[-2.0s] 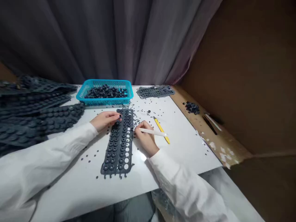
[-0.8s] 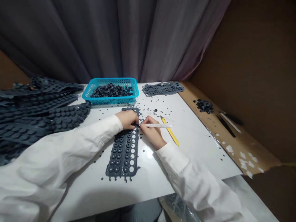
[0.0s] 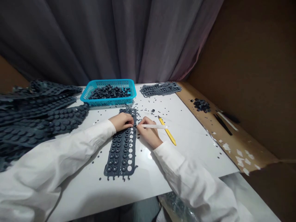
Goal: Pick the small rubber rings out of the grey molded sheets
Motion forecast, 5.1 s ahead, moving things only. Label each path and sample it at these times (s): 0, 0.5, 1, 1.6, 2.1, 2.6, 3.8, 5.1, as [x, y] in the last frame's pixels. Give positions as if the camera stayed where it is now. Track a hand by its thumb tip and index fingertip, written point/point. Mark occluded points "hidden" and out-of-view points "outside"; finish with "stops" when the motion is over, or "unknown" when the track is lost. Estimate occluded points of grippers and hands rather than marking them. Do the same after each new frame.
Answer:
small black rubber ring: hidden hidden hidden hidden [118, 111] [124, 116] hidden hidden
left hand: [133, 126]/[132, 127] [132, 127]/[134, 126] [132, 127]/[133, 127] [132, 126]/[133, 128] [119, 112]/[118, 111] [125, 115]/[126, 119] [132, 123]/[135, 123] [129, 110]/[127, 110]

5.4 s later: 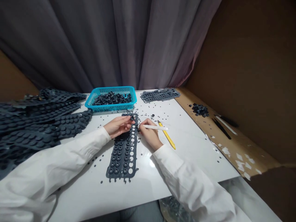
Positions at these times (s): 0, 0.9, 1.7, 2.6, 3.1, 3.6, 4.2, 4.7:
white craft knife: [154, 127] [156, 124] [155, 140] [155, 140] [164, 127] [166, 116] [153, 122] [151, 123]
small black rubber ring: [132, 118] [132, 121] [136, 129] [135, 128] [149, 114] [157, 116] stops
left hand: [133, 117]/[132, 119] [130, 119]/[134, 122] [137, 134]/[136, 128] [137, 132]/[133, 126] [136, 127]/[135, 124] [128, 127]/[129, 125] [132, 123]/[135, 122] [134, 123]/[137, 123]
right hand: [141, 125]/[142, 126] [144, 116]/[142, 114] [136, 133]/[148, 129] [137, 132]/[149, 132] [154, 115]/[162, 116] [162, 108]/[164, 110] [144, 120]/[140, 122] [142, 121]/[139, 125]

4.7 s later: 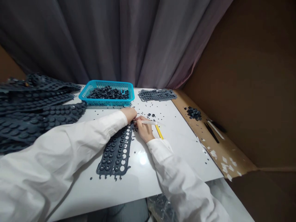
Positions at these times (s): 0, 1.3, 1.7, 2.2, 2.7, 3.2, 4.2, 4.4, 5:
white craft knife: [147, 122] [151, 122] [150, 123] [147, 123] [147, 123] [145, 124] [148, 123] [148, 122] [146, 132]
small black rubber ring: hidden hidden hidden hidden hidden hidden [125, 114] [126, 116] [133, 119]
left hand: [130, 121]/[132, 121] [128, 120]/[127, 120] [128, 122]/[130, 121] [128, 122]/[129, 122] [128, 122]/[129, 122] [130, 121]/[130, 124] [126, 112]/[127, 115] [126, 114]/[129, 115] [134, 118]/[135, 115]
right hand: [139, 119]/[135, 123] [140, 117]/[136, 119] [139, 119]/[137, 121] [137, 120]/[135, 123] [137, 120]/[135, 123] [136, 121]/[135, 124] [135, 118]/[138, 117] [139, 115]/[139, 114] [133, 124]/[144, 121]

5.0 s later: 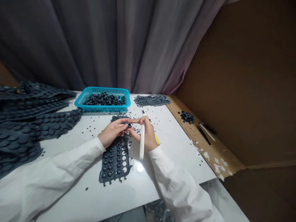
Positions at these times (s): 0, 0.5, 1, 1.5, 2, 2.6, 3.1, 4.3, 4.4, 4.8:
white craft knife: [142, 137] [191, 113] [196, 106] [146, 119] [139, 123] [139, 125] [137, 125] [141, 123] [140, 123] [137, 124]
left hand: [130, 124]/[132, 121] [119, 165]/[128, 148] [114, 193]/[130, 162] [119, 152]/[123, 148] [123, 125]/[126, 124] [124, 125]/[126, 126] [121, 120]/[120, 121] [122, 124]/[125, 123] stops
right hand: [129, 130]/[140, 126] [187, 111]/[195, 109] [190, 100]/[195, 101] [137, 117]/[133, 118] [131, 122]/[129, 126] [130, 123]/[131, 127] [130, 123]/[129, 128] [131, 122]/[127, 123] [130, 122]/[127, 124] [129, 123]/[127, 127]

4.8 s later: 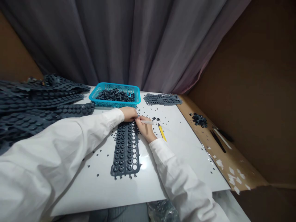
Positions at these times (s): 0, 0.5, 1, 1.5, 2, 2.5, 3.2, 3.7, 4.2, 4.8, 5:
white craft knife: [146, 122] [147, 124] [150, 124] [150, 123] [146, 114] [144, 115] [144, 116] [143, 116] [143, 116] [144, 117] [146, 118]
left hand: [133, 120]/[134, 121] [129, 109]/[128, 109] [128, 109]/[133, 115] [116, 101]/[116, 97] [129, 115]/[131, 114] [130, 115]/[131, 116] [130, 116]/[131, 115] [131, 114]/[131, 116] [130, 113]/[130, 114] [126, 106]/[127, 108] [125, 104]/[129, 108]
right hand: [138, 120]/[136, 124] [139, 120]/[136, 123] [141, 119]/[137, 120] [140, 117]/[139, 117] [139, 112]/[137, 114] stops

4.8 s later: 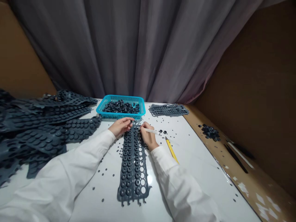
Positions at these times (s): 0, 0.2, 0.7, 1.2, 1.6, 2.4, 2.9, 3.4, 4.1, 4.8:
white craft knife: [150, 131] [152, 131] [151, 130] [146, 133] [208, 125] [178, 191] [172, 200] [172, 202] [178, 203] [171, 199]
left hand: [131, 120]/[133, 121] [131, 118]/[134, 122] [132, 120]/[134, 122] [135, 126]/[135, 123] [136, 130]/[135, 128] [135, 192]/[140, 188] [137, 193]/[142, 189] [142, 190]/[142, 190] [131, 169]/[132, 166] [138, 183]/[140, 183]
right hand: [142, 127]/[141, 130] [143, 126]/[142, 129] [144, 123]/[142, 123] [142, 124]/[146, 124] [209, 122]/[213, 121] [155, 185]/[154, 178] [148, 189]/[153, 198] [148, 190]/[152, 200] [149, 186]/[152, 193] [149, 184]/[150, 193]

